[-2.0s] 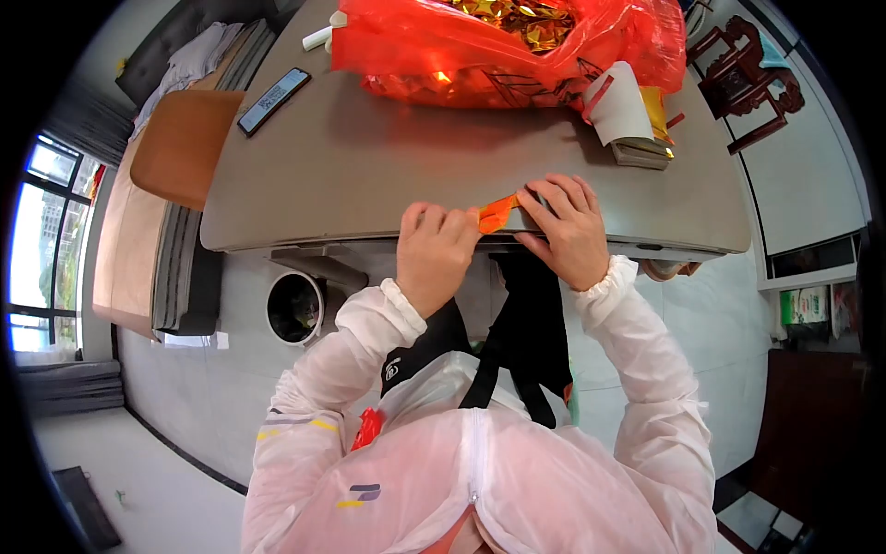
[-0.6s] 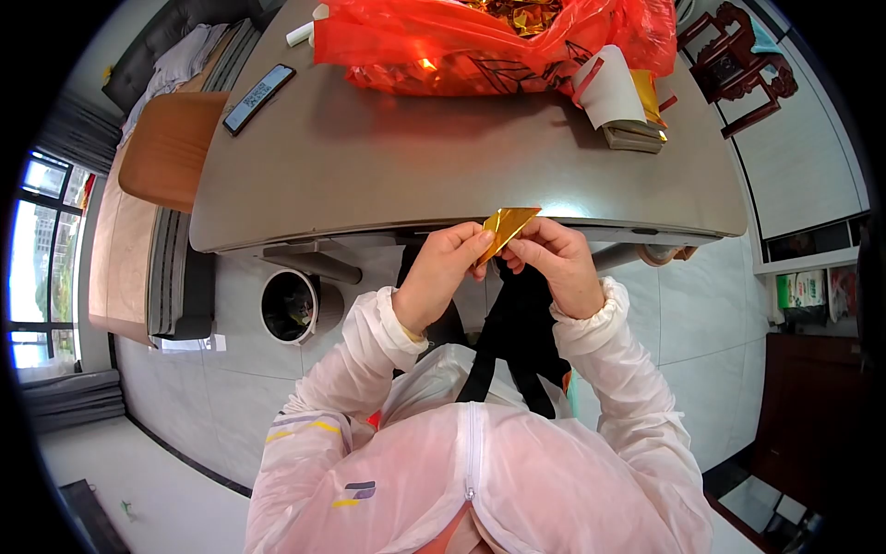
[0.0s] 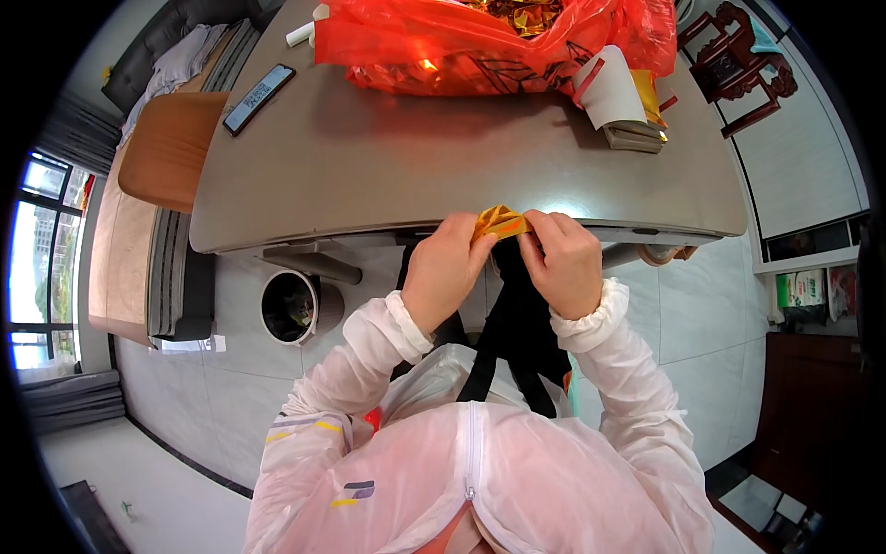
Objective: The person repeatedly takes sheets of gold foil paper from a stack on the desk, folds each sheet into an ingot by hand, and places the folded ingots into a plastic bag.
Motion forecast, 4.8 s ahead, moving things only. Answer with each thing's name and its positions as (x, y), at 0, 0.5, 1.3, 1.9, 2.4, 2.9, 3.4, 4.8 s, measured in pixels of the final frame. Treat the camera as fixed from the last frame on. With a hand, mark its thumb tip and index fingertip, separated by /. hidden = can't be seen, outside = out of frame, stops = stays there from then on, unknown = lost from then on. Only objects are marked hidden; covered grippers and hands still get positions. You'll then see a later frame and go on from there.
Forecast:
gold foil paper: (501, 223) (489, 222) (492, 248) (481, 233) (473, 231) (520, 3) hidden hidden
left hand: (488, 238)/(478, 220) (463, 226)/(471, 200) (462, 235)/(476, 217) (449, 226)/(460, 198) (442, 227)/(446, 202) (396, 179)/(380, 134) (395, 171)/(392, 142) (450, 205)/(448, 175)
right hand: (524, 233)/(529, 218) (514, 240)/(527, 246) (516, 241)/(526, 252) (505, 224)/(522, 239) (497, 221)/(516, 243) outside/(571, 41) (626, 135)/(607, 86) (499, 185)/(505, 182)

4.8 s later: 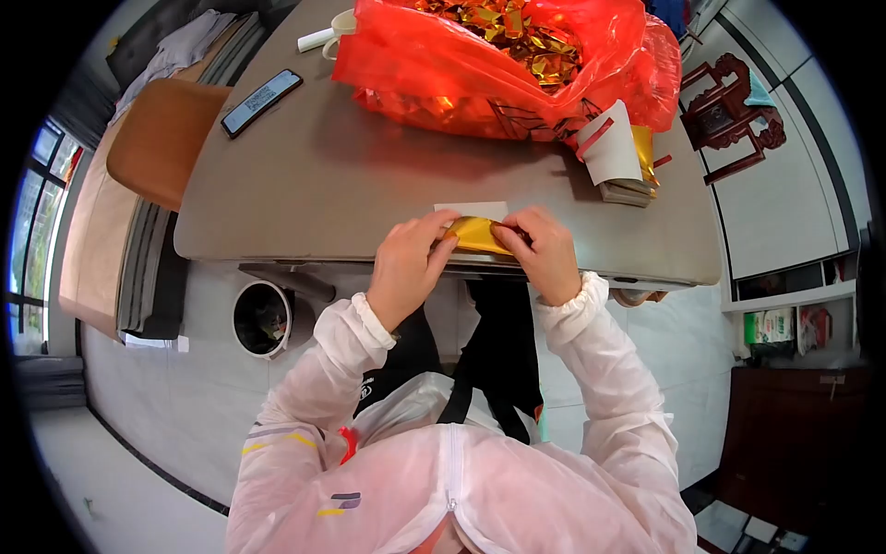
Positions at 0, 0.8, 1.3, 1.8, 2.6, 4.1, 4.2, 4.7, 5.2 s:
gold foil paper: (473, 229) (462, 218) (464, 217) (463, 218) (464, 217) (477, 229) (476, 233) (474, 218) (513, 229)
smartphone: (262, 102) (262, 102) (262, 102) (262, 102) (262, 102) (264, 63) (267, 61) (283, 50) (312, 34)
left hand: (450, 246)/(452, 217) (470, 293)/(484, 236) (469, 290)/(485, 236) (468, 287)/(480, 239) (467, 279)/(472, 237) (275, 64)/(238, 62) (276, 63)/(242, 60) (258, 59)/(255, 53) (460, 290)/(474, 274)
right hand: (499, 231)/(505, 228) (499, 219)/(493, 203) (500, 221)/(500, 201) (494, 265)/(497, 238) (493, 276)/(482, 245) (491, 273)/(485, 242) (488, 273)/(482, 245) (487, 264)/(485, 230) (515, 260)/(522, 254)

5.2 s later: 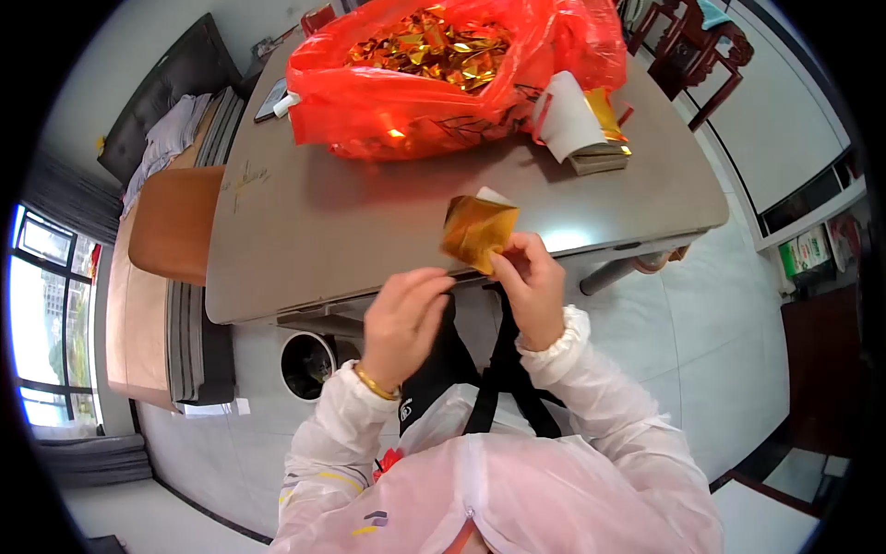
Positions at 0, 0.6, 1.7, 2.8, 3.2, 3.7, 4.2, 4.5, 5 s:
gold foil paper: (479, 230) (453, 241) (452, 245) (455, 241) (453, 239) (448, 237) (451, 237) (453, 233) (464, 270)
left hand: (439, 299)/(445, 281) (450, 276)/(449, 263) (443, 275)/(437, 248) (436, 242)/(432, 230) (433, 235)/(425, 214) (469, 281)/(460, 232) (462, 284)/(450, 231) (472, 288)/(462, 234) (439, 295)/(421, 248)
right hand: (489, 258)/(494, 250) (486, 269)/(481, 249) (481, 266)/(472, 241) (473, 233)/(478, 227) (479, 228)/(482, 223) (473, 269)/(469, 226) (483, 274)/(469, 231) (490, 268)/(478, 231) (491, 270)/(488, 251)

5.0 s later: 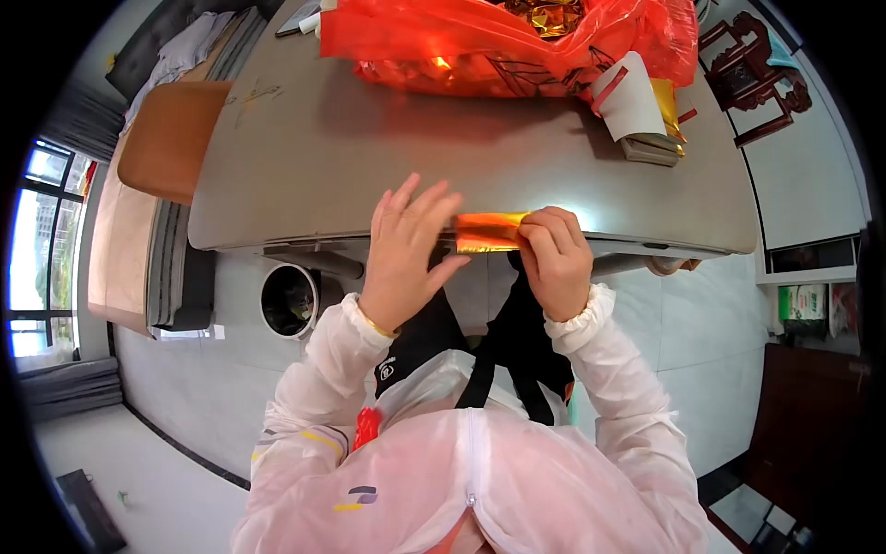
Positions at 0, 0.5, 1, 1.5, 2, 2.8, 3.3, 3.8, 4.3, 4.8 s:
gold foil paper: (491, 231) (507, 211) (494, 199) (473, 200) (472, 198) (481, 199) (475, 195) (468, 207) stops
left hand: (459, 254)/(452, 196) (498, 217)/(502, 188) (478, 223)/(496, 198) (465, 245)/(487, 219) (467, 249)/(494, 221) (469, 244)/(496, 219) (464, 248)/(482, 221) (434, 229)/(444, 216) (449, 211)/(449, 200) (441, 216)/(442, 210)
right hand: (520, 237)/(524, 217) (525, 262)/(535, 244) (512, 230)/(506, 203) (506, 207)/(514, 205) (504, 204)/(518, 200) (534, 221)/(521, 199) (501, 241)/(486, 204) (499, 243)/(483, 211) (496, 245)/(473, 215) (498, 248)/(471, 220)

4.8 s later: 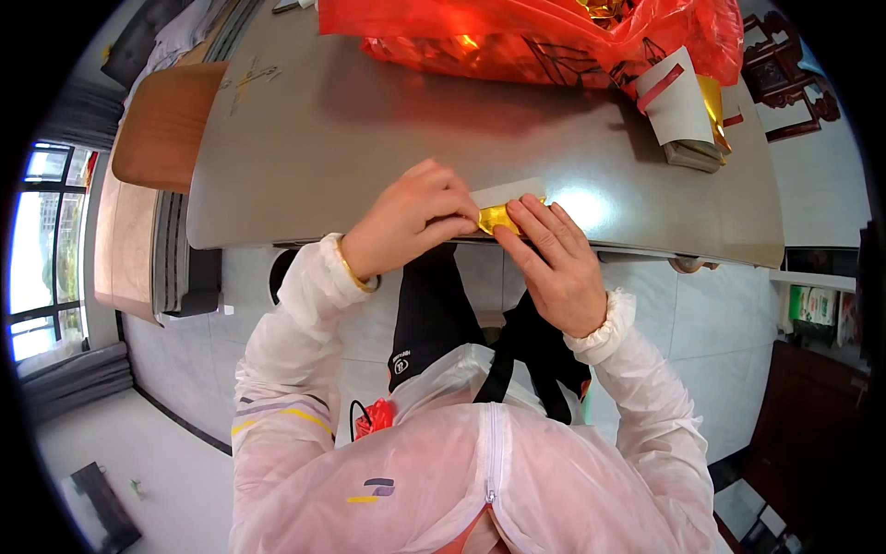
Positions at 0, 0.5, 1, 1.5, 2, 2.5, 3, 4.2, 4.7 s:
gold foil paper: (500, 209) (496, 207) (495, 207) (496, 207) (494, 210) (501, 223) (512, 243) (545, 259) (535, 270)
left hand: (466, 223)/(468, 216) (471, 212)/(462, 202) (470, 207)/(464, 197) (473, 207)/(462, 187) (473, 207)/(465, 194) (486, 243)/(489, 204) (488, 253)/(484, 234) (521, 275)/(507, 266) (510, 276)/(514, 243)
right hand: (528, 258)/(500, 228) (526, 255)/(493, 225) (523, 256)/(493, 229) (521, 242)/(501, 221) (526, 199)/(519, 187) (509, 253)/(505, 199) (535, 244)/(542, 220) (573, 268)/(575, 252) (559, 283)/(567, 292)

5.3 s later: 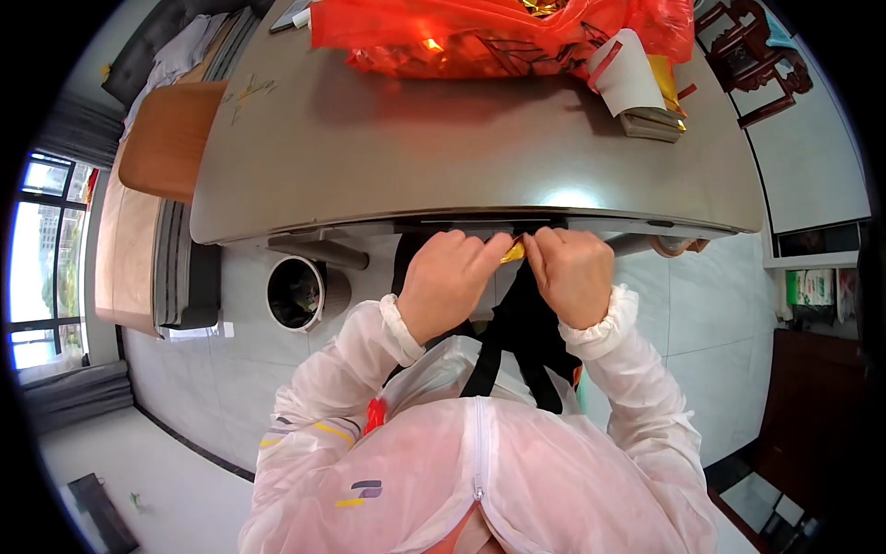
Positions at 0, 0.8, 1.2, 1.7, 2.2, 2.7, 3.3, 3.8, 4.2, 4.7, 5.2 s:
gold foil paper: (512, 252) (531, 114) hidden hidden hidden hidden hidden hidden hidden hidden hidden
gold foil paper: hidden hidden hidden hidden (531, 158) (490, 170) (478, 163) stops
left hand: (478, 253)/(497, 235) (401, 187)/(399, 151) (387, 158)/(393, 142) (396, 161)/(403, 145) (497, 221)/(511, 180) (468, 184)/(465, 174) (489, 242)/(497, 186) (490, 245)/(496, 175) (489, 244)/(495, 170) (484, 240)/(498, 175) (444, 222)/(448, 167)
right hand: (525, 242)/(543, 256) (583, 115)/(602, 147) (629, 61)/(634, 46) (649, 119)/(641, 105) (537, 205)/(543, 199) (523, 184)/(528, 179) (509, 163)/(514, 145) (512, 161)/(514, 141) (512, 160)/(513, 140) (513, 161)/(514, 137) (512, 217)/(511, 175)

